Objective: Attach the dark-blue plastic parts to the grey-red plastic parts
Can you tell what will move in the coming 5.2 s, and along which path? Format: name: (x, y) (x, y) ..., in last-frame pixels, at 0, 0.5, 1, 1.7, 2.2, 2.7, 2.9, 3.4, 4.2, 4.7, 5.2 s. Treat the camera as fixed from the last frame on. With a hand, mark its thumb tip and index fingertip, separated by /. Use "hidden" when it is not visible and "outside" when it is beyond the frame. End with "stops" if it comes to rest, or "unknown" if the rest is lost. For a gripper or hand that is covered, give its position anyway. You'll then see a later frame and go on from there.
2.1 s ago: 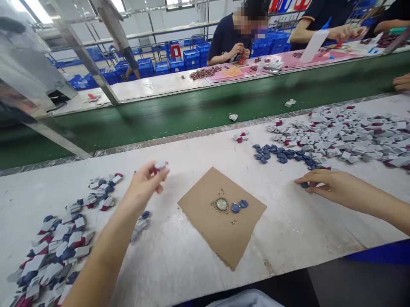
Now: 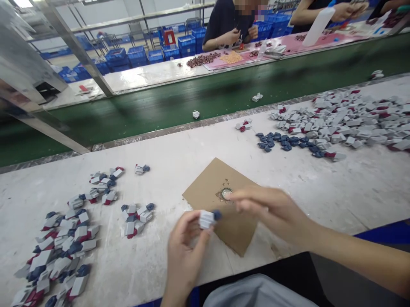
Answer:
grey-red plastic part: (206, 219) (157, 209) (157, 209) (157, 209) (157, 209) (157, 209) (157, 209) (157, 209) (157, 209) (157, 209) hidden
dark-blue plastic part: (217, 215) (164, 209) (164, 209) (164, 209) (164, 209) (164, 209) (164, 209) (164, 209) (164, 209) (164, 209) hidden
grey-red plastic part: (196, 114) (196, 114) (198, 144) (203, 206) (196, 217) (209, 215) (213, 218) (220, 221) (218, 226) (220, 220) hidden
dark-blue plastic part: hidden hidden (315, 143) (228, 193) (227, 197) (237, 199) (233, 213) (234, 212) (241, 228) (231, 226) hidden
left hand: (205, 222)/(200, 212) (190, 132)/(179, 113) unknown
right hand: (241, 196)/(230, 194) (292, 157)/(292, 147) (308, 145)/(303, 143) (236, 195)/(227, 195) (231, 195)/(223, 197) (241, 206)/(235, 196) (239, 219)/(233, 210) (239, 219)/(232, 212) (244, 234)/(244, 224) (235, 227)/(237, 229) (308, 150)/(325, 136)

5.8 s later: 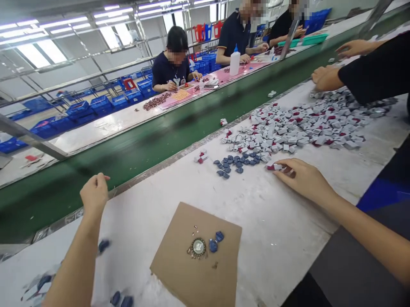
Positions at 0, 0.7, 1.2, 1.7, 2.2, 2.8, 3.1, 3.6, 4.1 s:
grey-red plastic part: (122, 227) outside outside outside outside outside outside outside outside
dark-blue plastic part: hidden (225, 177) (207, 229) (201, 248) (190, 306) outside outside (188, 285) hidden
grey-red plastic part: (275, 167) (263, 168) (255, 168) stops
left hand: (108, 174)/(110, 179) outside/(149, 281) outside/(159, 295) outside/(162, 301) outside/(169, 305) outside outside outside/(174, 285) outside
right hand: (277, 173)/(275, 167) (229, 180)/(228, 174) (210, 232)/(201, 233) (208, 247)/(203, 254) outside outside outside (184, 293)/(175, 277) (199, 226)/(198, 233)

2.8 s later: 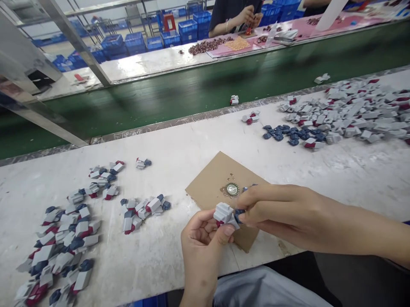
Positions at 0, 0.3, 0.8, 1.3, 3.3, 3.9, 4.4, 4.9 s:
grey-red plastic part: (225, 216) (229, 216) (220, 212) (194, 217) hidden (189, 210) (183, 211) (183, 211)
dark-blue plastic part: (239, 215) (242, 217) (231, 204) hidden hidden (179, 210) (177, 217) (177, 217)
grey-red plastic part: (234, 100) (234, 100) (234, 100) (234, 100) (234, 100) (234, 100) (220, 135) (208, 166)
left hand: (234, 220)/(222, 213) (237, 219)/(228, 214) (237, 215)/(220, 199) (214, 216)/(211, 219) unknown
right hand: (256, 218)/(248, 230) (255, 222)/(250, 233) (241, 201)/(227, 192) (278, 152)/(267, 162) (208, 163)/(193, 201) (257, 153)/(227, 157) (308, 141)/(310, 134) (295, 140)/(291, 140)

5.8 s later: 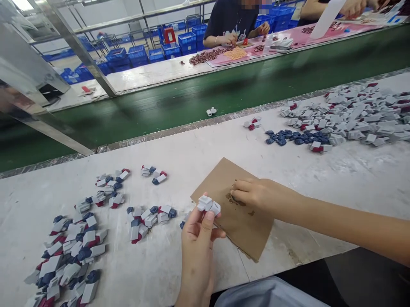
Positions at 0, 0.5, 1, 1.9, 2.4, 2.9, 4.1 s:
grey-red plastic part: (208, 206) (225, 214) (231, 217) hidden hidden hidden hidden
dark-blue plastic part: (234, 196) (238, 202) (238, 209) hidden hidden hidden hidden
grey-red plastic part: (211, 112) (211, 112) (211, 112) (211, 112) (170, 111) (210, 217) (223, 227)
dark-blue plastic part: hidden hidden hidden hidden hidden (297, 138) (237, 198)
grey-red plastic part: (317, 147) (317, 147) (317, 147) (323, 147) (327, 147) hidden (325, 157)
left hand: (213, 209)/(207, 196) (234, 215)/(223, 206) (238, 219)/(230, 209) (161, 182)/(138, 157) (173, 115)/(169, 118) (204, 212)/(202, 198) (227, 231)/(221, 220)
right hand: (247, 197)/(244, 204) (247, 202)/(230, 198) (244, 210)/(240, 217) (304, 145)/(306, 134) (326, 155)/(325, 144) (298, 141)/(293, 139) (245, 197)/(232, 198)

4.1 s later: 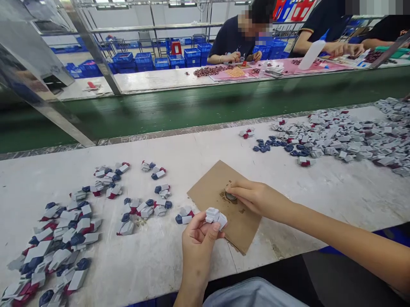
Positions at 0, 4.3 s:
pile of grey-red plastic parts: (346, 137) (317, 147)
right hand: (237, 194)/(226, 195) outside

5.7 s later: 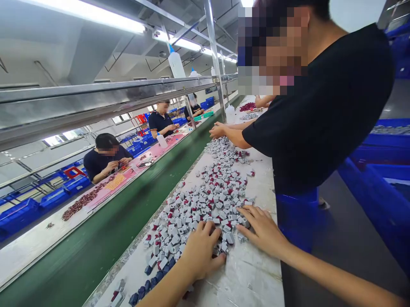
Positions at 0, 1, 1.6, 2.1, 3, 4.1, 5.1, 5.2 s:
pile of grey-red plastic parts: (202, 209) (210, 204) stops
dark-blue plastic part: hidden hidden (167, 298) outside hidden hidden hidden hidden
right hand: (240, 224)/(236, 210) outside outside/(164, 296) outside unknown

